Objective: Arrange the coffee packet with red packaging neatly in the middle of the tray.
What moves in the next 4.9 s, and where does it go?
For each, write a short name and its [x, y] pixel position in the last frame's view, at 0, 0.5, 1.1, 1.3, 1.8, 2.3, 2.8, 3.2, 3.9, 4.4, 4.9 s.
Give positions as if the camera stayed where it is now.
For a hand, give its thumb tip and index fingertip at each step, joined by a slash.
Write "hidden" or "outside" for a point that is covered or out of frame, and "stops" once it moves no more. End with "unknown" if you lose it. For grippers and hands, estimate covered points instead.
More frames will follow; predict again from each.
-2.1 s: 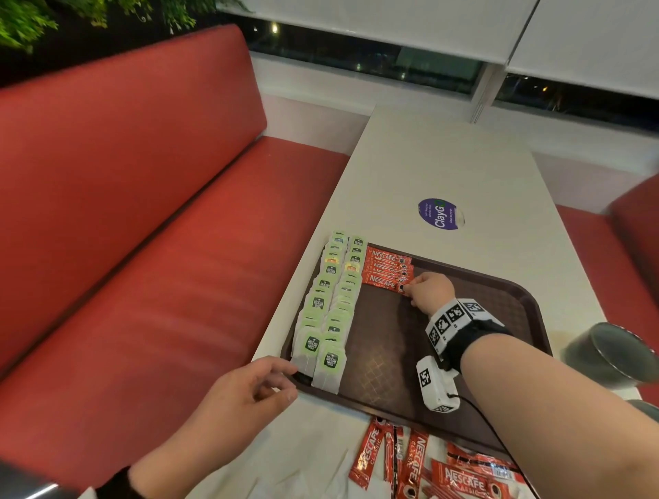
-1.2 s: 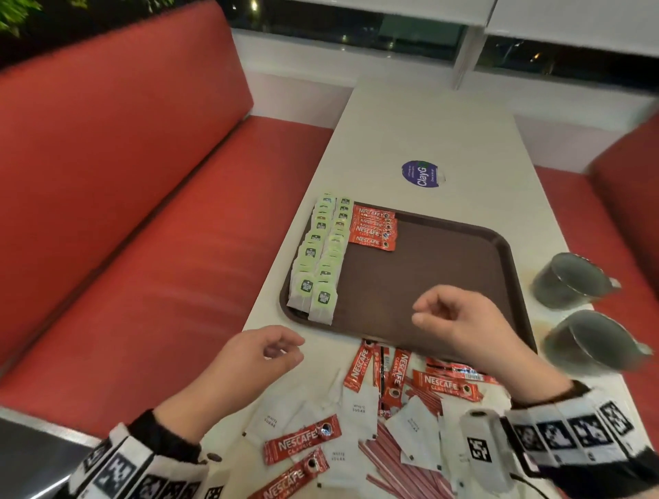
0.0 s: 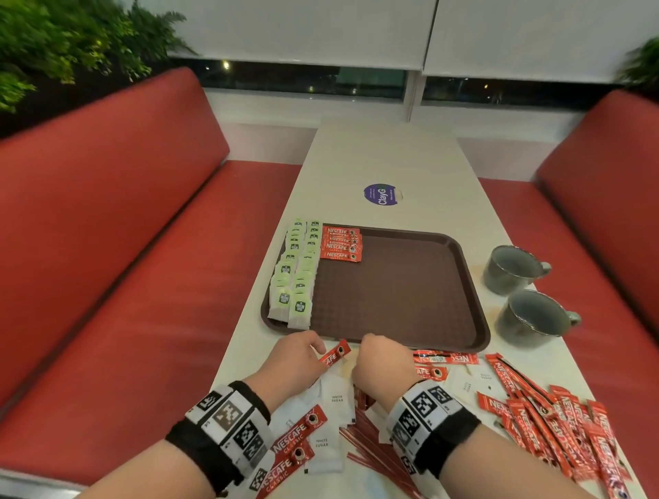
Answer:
red Nescafe coffee packet: [333, 356] [322, 354] [275, 372] [271, 375] [300, 359] [326, 351] [301, 331] [313, 308] [306, 303] [274, 304] [274, 307]
red Nescafe coffee packet: hidden hidden [362, 381] [367, 394] [376, 364] [354, 385] [349, 353] [353, 341] [348, 253] [337, 257] [337, 253]
left hand: [326, 360]/[327, 352] [315, 361]/[318, 357] [272, 382]/[271, 377] [264, 387]/[263, 384] [305, 368]/[302, 361] [333, 362]/[334, 360] [317, 344]/[316, 344] [326, 327]/[322, 332] [304, 309]/[309, 312] [269, 316]/[276, 319] [269, 320]/[276, 322]
right hand: [366, 360]/[364, 358] [368, 362]/[368, 371] [371, 370]/[352, 362] [376, 368]/[363, 370] [408, 359]/[407, 368] [365, 384]/[358, 362] [355, 367]/[362, 377] [364, 349]/[369, 349] [356, 267]/[355, 266] [346, 257]/[347, 255] [350, 250]/[349, 251]

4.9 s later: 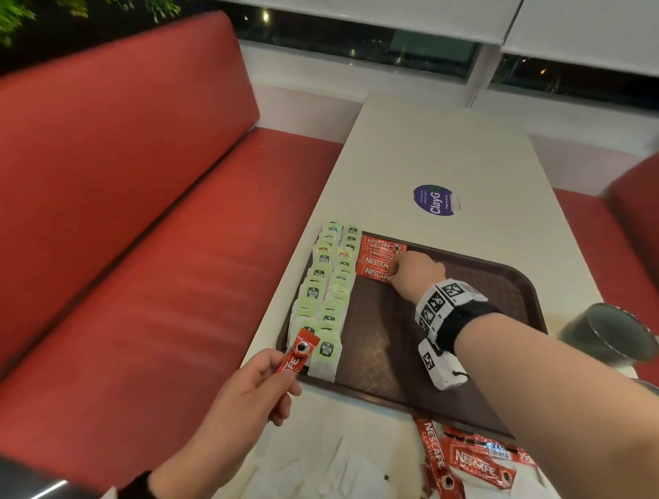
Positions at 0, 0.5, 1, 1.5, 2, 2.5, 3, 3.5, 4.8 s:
red Nescafe coffee packet: [295, 357] [300, 355] [336, 344] [389, 289] [378, 277] [375, 284] [378, 275] [377, 273] [380, 284]
left hand: [288, 375]/[297, 382] [292, 372]/[301, 379] [324, 352]/[333, 353] [308, 362]/[312, 345] [281, 381]/[285, 371] [279, 381]/[284, 372] [280, 385]/[284, 375] [273, 385]/[278, 376] [241, 414]/[243, 406]
right hand: [394, 273]/[393, 274] [391, 269]/[393, 265] [356, 301]/[352, 292] [415, 298]/[415, 297] [404, 281]/[402, 282] [392, 277]/[398, 274] [396, 284]/[400, 280] [389, 275]/[395, 274] [407, 280]/[412, 290]

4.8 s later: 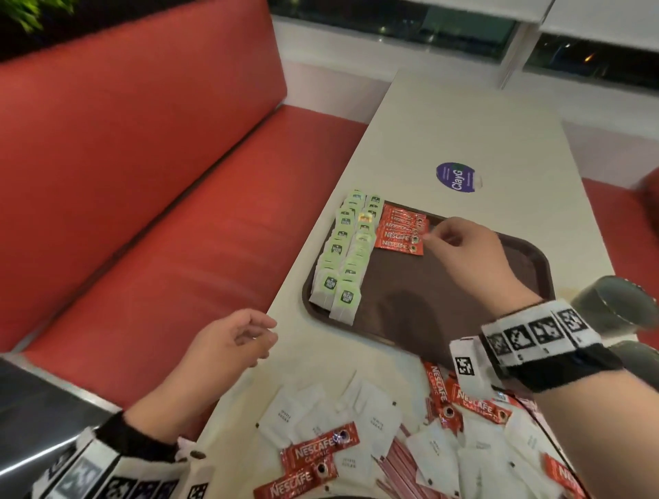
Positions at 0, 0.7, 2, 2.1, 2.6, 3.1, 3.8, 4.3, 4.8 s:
red Nescafe coffee packet: [319, 447] [327, 456] [367, 403] [359, 398] [349, 384] [408, 250] [398, 242] [399, 249] [403, 238]
red Nescafe coffee packet: [295, 480] [308, 487] [356, 381] [350, 375] [328, 356] [290, 337] [282, 323] [300, 305] [348, 284]
left hand: [274, 334]/[277, 328] [320, 497]/[326, 437] [329, 385]/[339, 388] [321, 379]/[333, 382] [316, 355]/[318, 358] [286, 341]/[296, 335] [281, 332]/[290, 325] [297, 316]/[307, 319] [351, 290]/[356, 296]
right hand: [426, 234]/[429, 244] [438, 496]/[444, 481] [381, 414]/[384, 425] [386, 415]/[381, 405] [381, 396]/[387, 394] [434, 259]/[434, 258] [416, 249]/[419, 248] [425, 244]/[429, 241] [362, 285]/[366, 277]

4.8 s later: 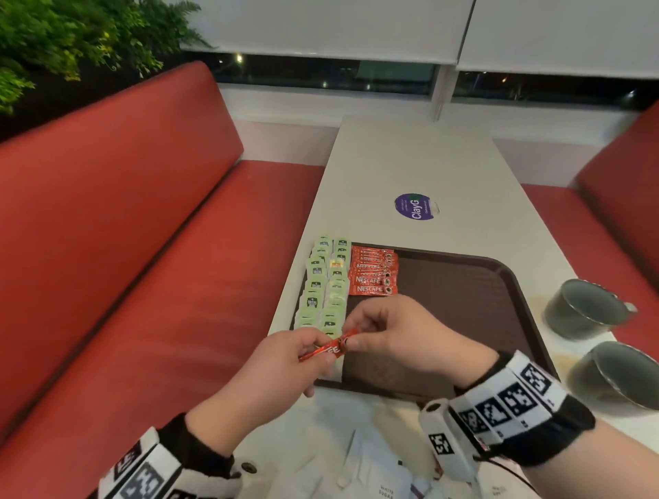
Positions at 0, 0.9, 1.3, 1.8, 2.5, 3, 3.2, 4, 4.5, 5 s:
red Nescafe coffee packet: [326, 347] [372, 287] [372, 289] stops
red Nescafe coffee packet: hidden hidden hidden hidden outside [566, 494] [563, 498] outside [549, 496] [512, 463]
red Nescafe coffee packet: hidden hidden hidden hidden hidden hidden hidden hidden [499, 402] [487, 410]
red Nescafe coffee packet: hidden hidden hidden hidden hidden hidden hidden hidden [519, 470] [487, 470]
red Nescafe coffee packet: [444, 436] [444, 436] [444, 436] [444, 436] [444, 442] [450, 440] [453, 439] [465, 435] [492, 438] [439, 440]
left hand: [332, 352]/[337, 358] [282, 393]/[284, 380] [279, 395]/[281, 382] [267, 421]/[266, 401] [427, 421]/[465, 418] [438, 427]/[450, 433] [428, 455]/[446, 462] [496, 458]/[503, 471] [536, 476]/[536, 490] [477, 472]/[478, 470]
right hand: [341, 344]/[343, 336] [389, 289]/[398, 294] [387, 287]/[401, 293] [423, 278]/[427, 282] outside/[612, 488] outside/[574, 477] outside/[572, 466] [590, 471]/[564, 451] [527, 414]/[518, 387] [507, 397]/[517, 413]

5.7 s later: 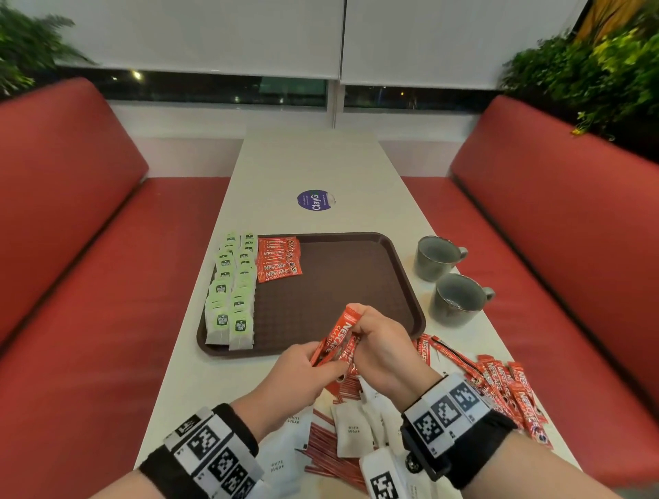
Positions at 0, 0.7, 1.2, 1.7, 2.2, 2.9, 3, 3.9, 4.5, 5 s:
red Nescafe coffee packet: [348, 352] [331, 336] [311, 326] [278, 283] [274, 276] [276, 272] [277, 273] [254, 252] stops
red Nescafe coffee packet: [340, 329] [298, 323] [277, 292] [214, 279] [203, 295] [205, 296] [209, 293] [253, 279] [271, 276] [269, 274]
red Nescafe coffee packet: [319, 356] [286, 344] [270, 318] [218, 304] [204, 319] [207, 320] [210, 318] [243, 310] [215, 332] [222, 337]
red Nescafe coffee packet: [319, 352] [275, 344] [259, 316] [204, 302] [191, 317] [192, 319] [196, 317] [227, 308] [197, 323] [198, 322]
left hand: [349, 365]/[334, 370] [310, 352]/[300, 360] [294, 324]/[286, 329] [238, 301]/[238, 303] [222, 316]/[223, 322] [225, 319]/[224, 325] [228, 317]/[229, 323] [257, 318]/[257, 319] [227, 331]/[231, 315] [229, 326]/[233, 320]
right hand: [349, 331]/[341, 314] [348, 328]/[345, 327] [317, 345]/[325, 346] [312, 290]/[310, 294] [297, 275]/[300, 278] [294, 274]/[302, 273] [295, 273]/[305, 274] [255, 287]/[257, 285] [288, 275]/[283, 276] [288, 267]/[281, 270]

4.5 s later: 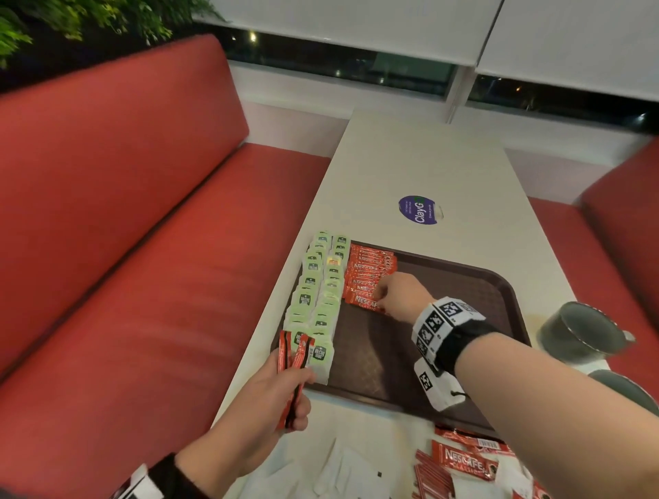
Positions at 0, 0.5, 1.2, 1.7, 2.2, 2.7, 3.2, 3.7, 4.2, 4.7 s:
red Nescafe coffee packet: [299, 368] [306, 379] [338, 369] [367, 341] [389, 299] [362, 303] [361, 299] [362, 299] [370, 321] [370, 321]
red Nescafe coffee packet: [284, 360] [286, 361] [316, 362] [315, 338] [307, 336] [285, 345] [286, 345] [292, 343] [309, 366] [336, 375]
left hand: [313, 372]/[319, 351] [316, 367]/[321, 359] [337, 380]/[327, 375] [347, 358]/[328, 359] [333, 343]/[326, 350] [311, 353]/[306, 356] [311, 357]/[306, 360] [317, 355]/[312, 360] [321, 338]/[342, 354] [346, 365]/[372, 375]
right hand: [381, 301]/[376, 302] [383, 292]/[372, 293] [348, 351]/[353, 356] [379, 355]/[382, 354] [388, 312]/[390, 307] [380, 299]/[373, 303] [377, 293]/[373, 293] [375, 292]/[374, 282] [363, 326]/[365, 329] [348, 412]/[355, 422]

